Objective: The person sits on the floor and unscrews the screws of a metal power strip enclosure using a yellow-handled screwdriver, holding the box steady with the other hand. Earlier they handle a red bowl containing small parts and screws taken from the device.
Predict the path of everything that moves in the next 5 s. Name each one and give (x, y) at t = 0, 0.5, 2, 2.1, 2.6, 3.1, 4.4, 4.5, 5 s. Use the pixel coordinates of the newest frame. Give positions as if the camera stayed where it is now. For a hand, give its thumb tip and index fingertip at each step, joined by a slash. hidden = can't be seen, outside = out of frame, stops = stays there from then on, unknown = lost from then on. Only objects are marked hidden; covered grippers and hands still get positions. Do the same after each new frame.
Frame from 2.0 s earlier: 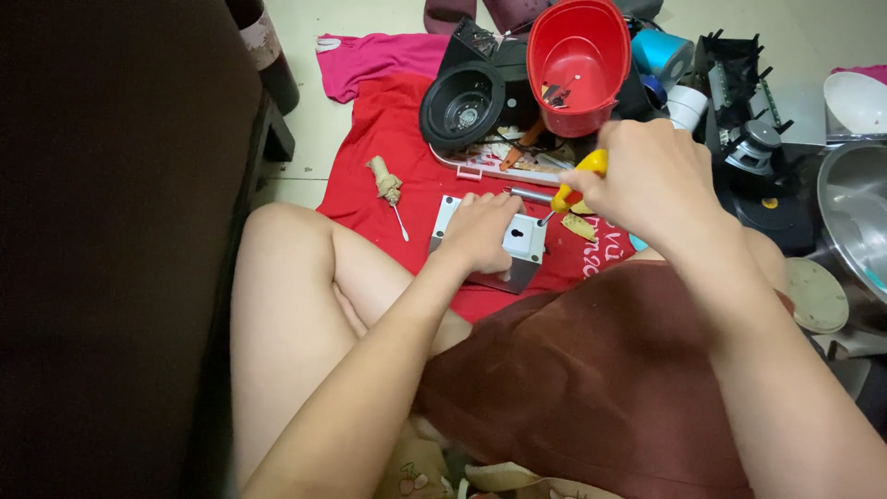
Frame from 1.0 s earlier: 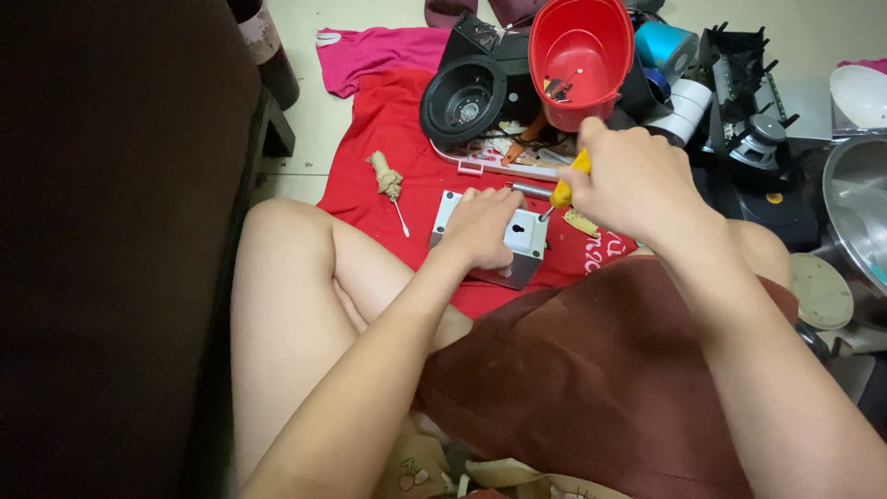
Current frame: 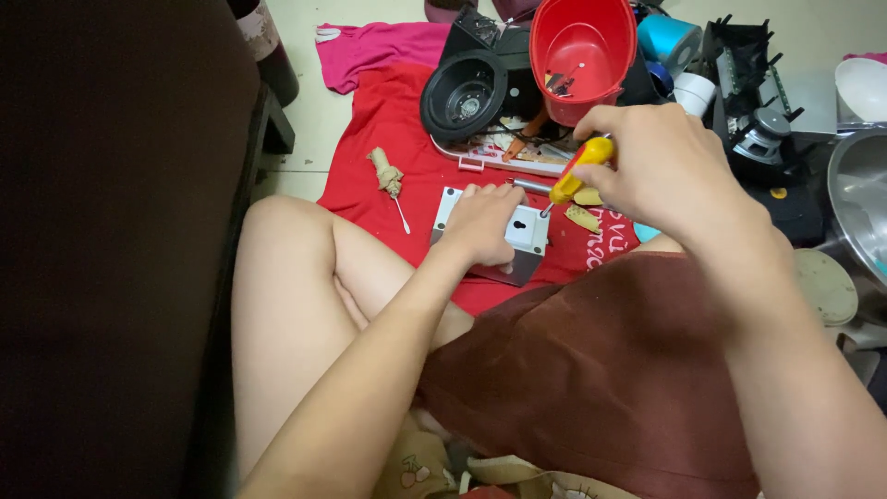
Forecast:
yellow and red screwdriver: (572, 177) (572, 176) (569, 170) (572, 168) (580, 155) (578, 162) (571, 168) (573, 169) (562, 171)
left hand: (502, 269)/(519, 208) (503, 270)/(519, 208) (562, 249)/(552, 176) (595, 226)/(570, 174) (576, 200)/(573, 184) (581, 185)/(565, 173) (572, 190)/(560, 185) stops
right hand: (590, 171)/(593, 138) (569, 181)/(590, 160) (573, 149)/(597, 139) (572, 152)/(596, 141) (564, 142)/(603, 153) (552, 157)/(591, 167) (557, 173)/(586, 159) (553, 175)/(581, 155) (547, 182)/(568, 157)

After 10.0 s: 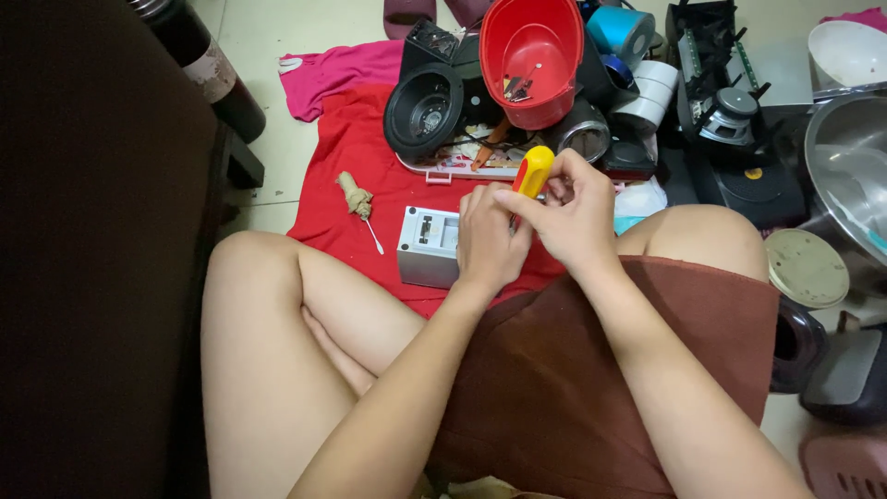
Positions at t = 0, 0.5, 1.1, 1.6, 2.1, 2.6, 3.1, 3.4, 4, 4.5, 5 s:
left hand: (531, 211)/(521, 205) (531, 210)/(521, 213) (530, 210)/(518, 213) (528, 206)/(518, 204) (529, 203)/(520, 204) (527, 202)/(521, 207) (539, 201)/(507, 200) (528, 204)/(512, 203) (527, 201)/(513, 203) (528, 201)/(513, 202) (531, 216)/(516, 187)

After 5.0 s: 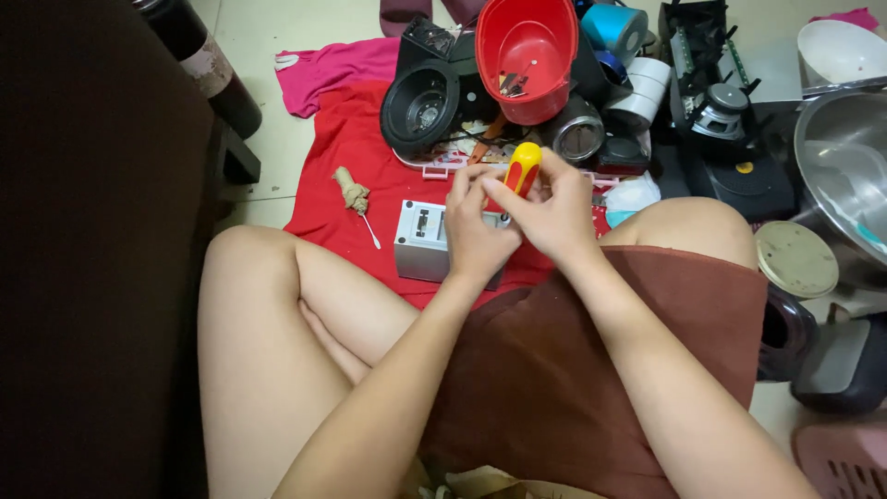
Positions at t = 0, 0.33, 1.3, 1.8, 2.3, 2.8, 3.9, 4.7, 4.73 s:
yellow and red screwdriver: (518, 177) (518, 163) (526, 182) (522, 157) (402, 194) (403, 208) (436, 224) (417, 229) (417, 229)
brown towel: (579, 370) (579, 370) (579, 370) (579, 370) (579, 370) (574, 367) (347, 425) (370, 419) (376, 419)
left hand: (525, 209)/(509, 180) (508, 248)/(492, 215) (447, 306)/(442, 301) (451, 309)/(449, 306) (453, 309)/(449, 309) (488, 324)/(478, 331) (287, 353)/(225, 325) (185, 350)/(201, 325) (183, 346)/(197, 321)
right hand: (486, 185)/(513, 176) (499, 196)/(512, 186) (521, 168)/(536, 157) (504, 143)/(548, 135) (391, 163)/(428, 166) (390, 194)/(425, 186) (414, 233)/(442, 213) (553, 264)/(553, 252) (570, 258)/(569, 244)

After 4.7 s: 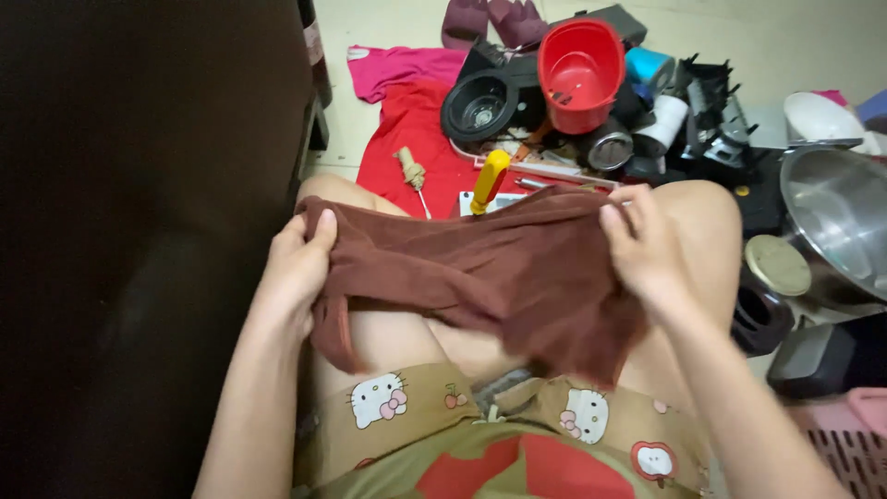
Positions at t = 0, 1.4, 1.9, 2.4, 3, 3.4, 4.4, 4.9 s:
yellow and red screwdriver: (486, 187) (486, 187) (486, 187) (493, 196) (470, 200) (455, 193) (466, 189) (465, 188)
silver box enclosure: (500, 205) (500, 205) (507, 219) (509, 229) (507, 225) stops
brown towel: (481, 273) (552, 310) (563, 303) stops
left hand: (335, 211)/(325, 210) (473, 284)/(467, 264) (474, 250)/(450, 176) (477, 242)/(472, 207) (465, 234)/(456, 191) (461, 227)/(457, 218) (462, 220)/(459, 207) (465, 215)/(457, 218)
right hand: (605, 216)/(605, 207) (476, 295)/(472, 278) (485, 230)/(511, 172) (474, 201)/(486, 174) (458, 227)/(460, 216) (452, 229)/(460, 222) (457, 215)/(465, 198) (457, 212)/(464, 191)

